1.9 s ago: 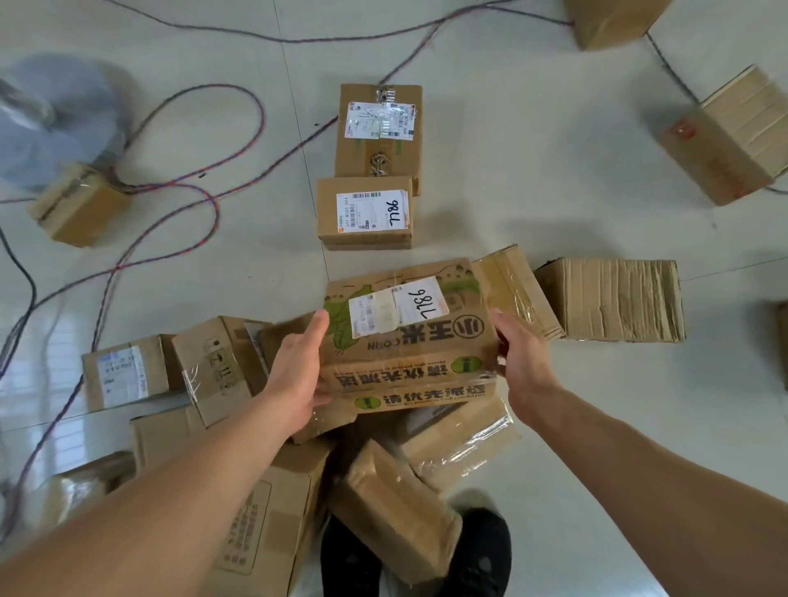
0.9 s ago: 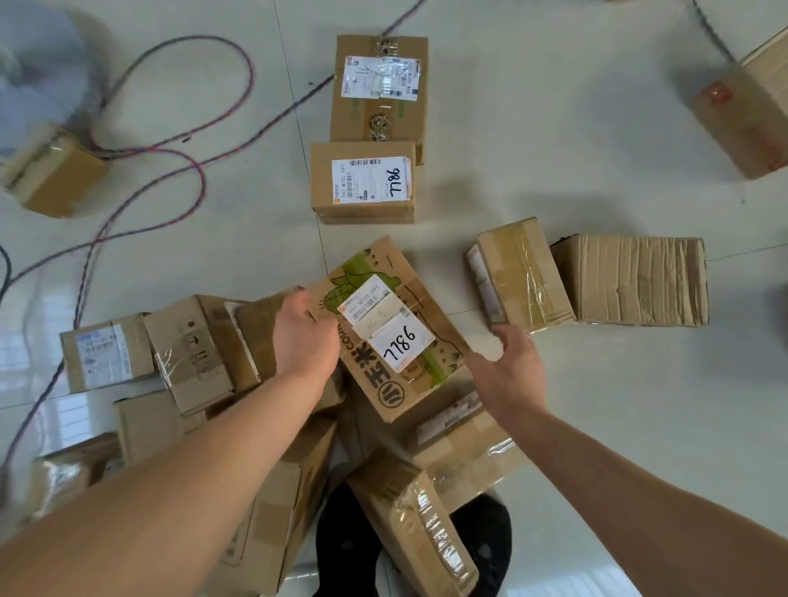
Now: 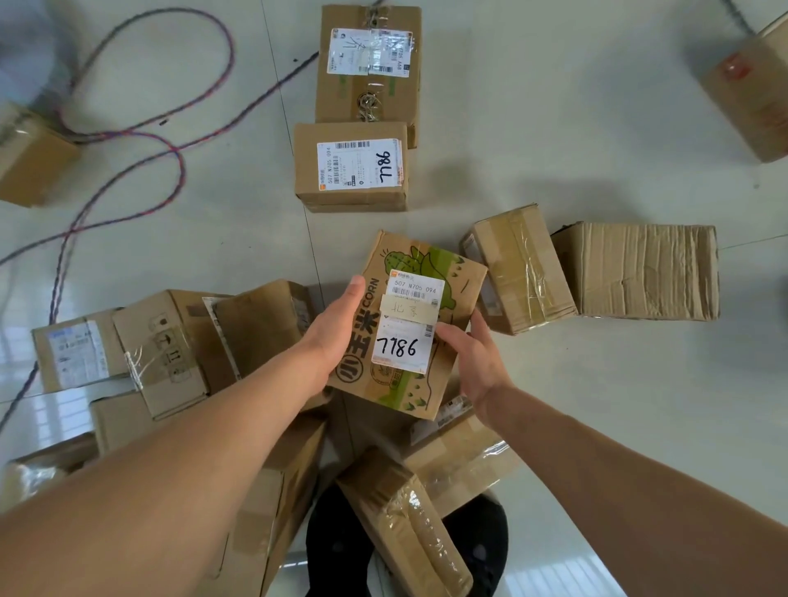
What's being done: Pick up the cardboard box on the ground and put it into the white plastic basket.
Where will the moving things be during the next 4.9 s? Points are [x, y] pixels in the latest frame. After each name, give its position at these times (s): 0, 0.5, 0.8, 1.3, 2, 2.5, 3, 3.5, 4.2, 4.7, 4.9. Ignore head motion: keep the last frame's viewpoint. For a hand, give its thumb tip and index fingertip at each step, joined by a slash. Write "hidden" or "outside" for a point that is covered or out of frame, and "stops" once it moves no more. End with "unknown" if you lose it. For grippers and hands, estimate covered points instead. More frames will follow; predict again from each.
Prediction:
cardboard box with green corn print: [406, 324] [399, 323] [395, 318] [463, 115] hidden hidden hidden hidden hidden hidden hidden
left hand: [357, 275]/[392, 311] [347, 280]/[382, 310] [326, 265]/[374, 301] unknown
right hand: [437, 332]/[445, 305] [443, 305]/[438, 300] [445, 298]/[425, 291] [740, 8]/[565, 70] unknown

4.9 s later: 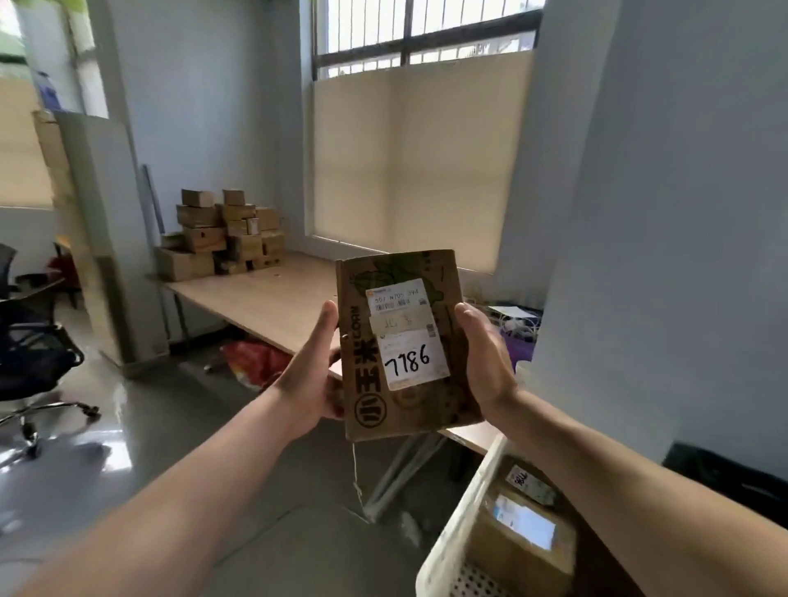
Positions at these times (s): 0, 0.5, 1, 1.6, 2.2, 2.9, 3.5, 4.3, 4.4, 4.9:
cardboard box with green corn print: [406, 345] [547, 380] [601, 412] [602, 420] [579, 500] [563, 529] outside outside outside [511, 588]
left hand: [331, 304]/[365, 325] [480, 330]/[501, 350] [557, 355]/[554, 376] [567, 364]/[562, 389] [542, 419]/[532, 431] [513, 471]/[508, 481] [517, 530]/[516, 550] [485, 582]/[468, 591] [484, 587]/[468, 592] [478, 579]/[447, 565]
right hand: [457, 304]/[437, 307] [611, 343]/[578, 341] [664, 375]/[631, 388] [660, 381]/[638, 391] [608, 438]/[591, 458] [572, 509]/[570, 480] [584, 561]/[571, 540] outside/[574, 586] outside outside

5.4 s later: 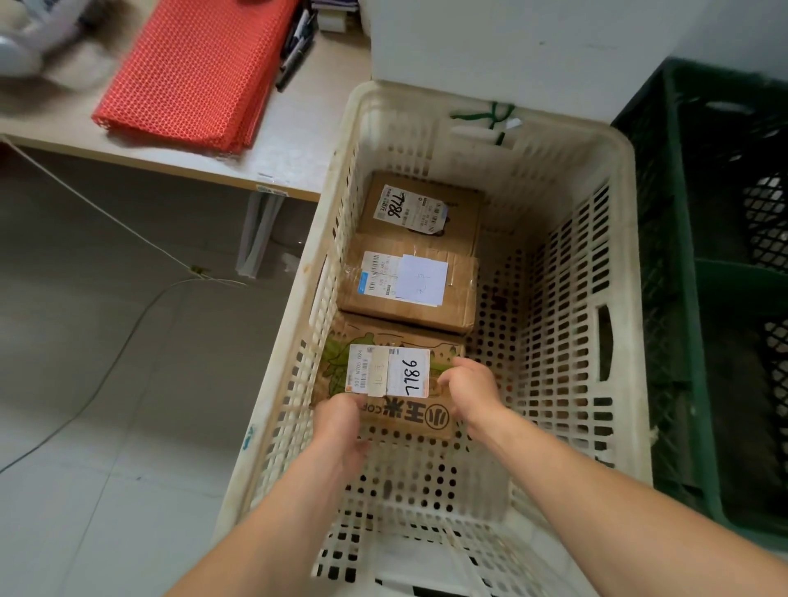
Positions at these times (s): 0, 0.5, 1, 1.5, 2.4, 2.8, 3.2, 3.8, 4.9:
left hand: [360, 410]/[364, 397] [370, 331]/[379, 349] [335, 298]/[355, 348] [270, 517]/outside unknown
right hand: [440, 381]/[450, 355] [449, 292]/[440, 296] [456, 206]/[405, 216] [175, 528]/[215, 126] unknown

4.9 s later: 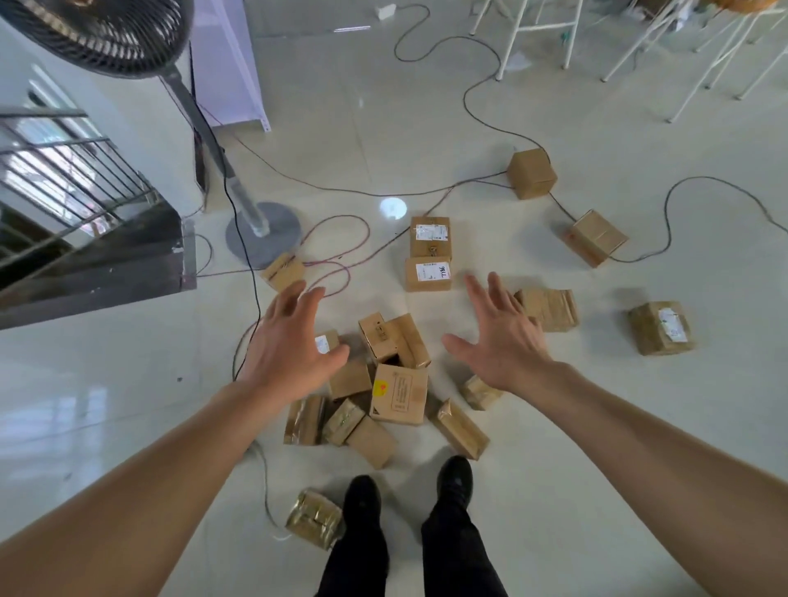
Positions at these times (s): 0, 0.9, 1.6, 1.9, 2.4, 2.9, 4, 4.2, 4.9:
cardboard box with orange-yellow tape: [399, 394] [399, 394] [422, 391] [440, 403] [441, 408] [425, 400] [437, 391] [435, 391] [422, 396]
left hand: [346, 344]/[319, 283] [387, 372]/[360, 346] [417, 387]/[408, 382] [440, 409]/[439, 400] [412, 401]/[395, 390] [392, 387]/[386, 382] [412, 403]/[405, 387] [410, 402]/[408, 391] [401, 398]/[394, 383]
right hand: [441, 330]/[470, 266] [434, 391]/[441, 364] [427, 400]/[446, 390] [463, 400]/[466, 404] [463, 400]/[467, 402] [457, 400]/[448, 406] [446, 415]/[445, 404] [446, 417]/[445, 401] [443, 415]/[441, 393]

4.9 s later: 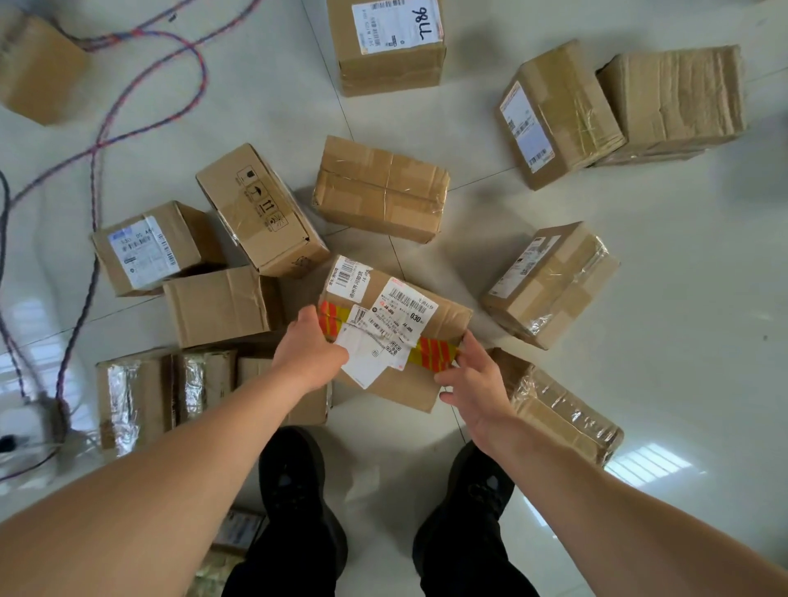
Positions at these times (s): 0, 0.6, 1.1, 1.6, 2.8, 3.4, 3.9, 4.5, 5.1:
left hand: [343, 353]/[326, 318] [351, 352]/[307, 299] [348, 336]/[329, 326] unknown
right hand: [440, 387]/[433, 333] [427, 374]/[449, 319] [440, 344]/[463, 279] unknown

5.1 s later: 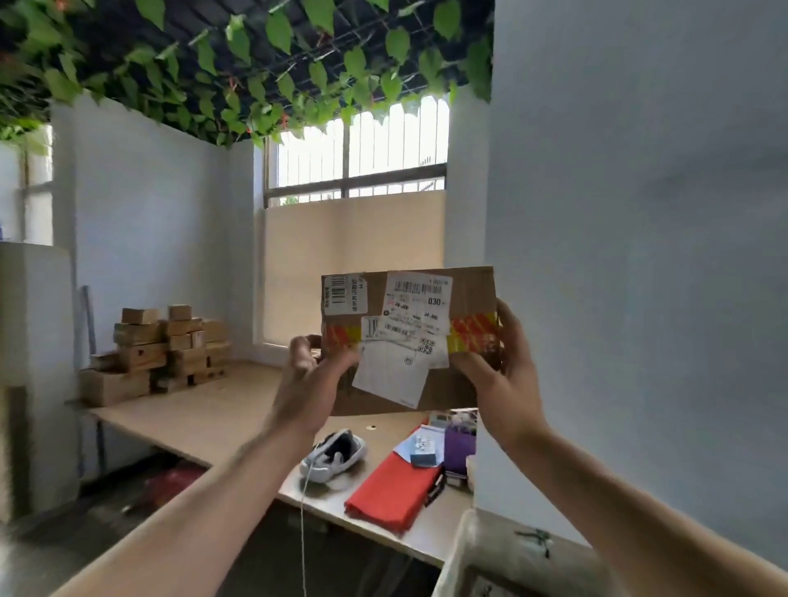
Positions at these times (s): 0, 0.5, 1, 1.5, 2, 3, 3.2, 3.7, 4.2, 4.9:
cardboard box with orange-yellow tape: [410, 341] [565, 464] [619, 531] [542, 574] outside outside outside outside outside outside
left hand: [361, 346]/[334, 341] [524, 473]/[494, 465] [570, 538]/[548, 531] [519, 536]/[498, 546] outside outside outside outside outside outside
right hand: [454, 355]/[483, 296] [614, 481]/[629, 429] [668, 538]/[662, 509] [580, 549]/[587, 547] outside outside outside outside outside outside

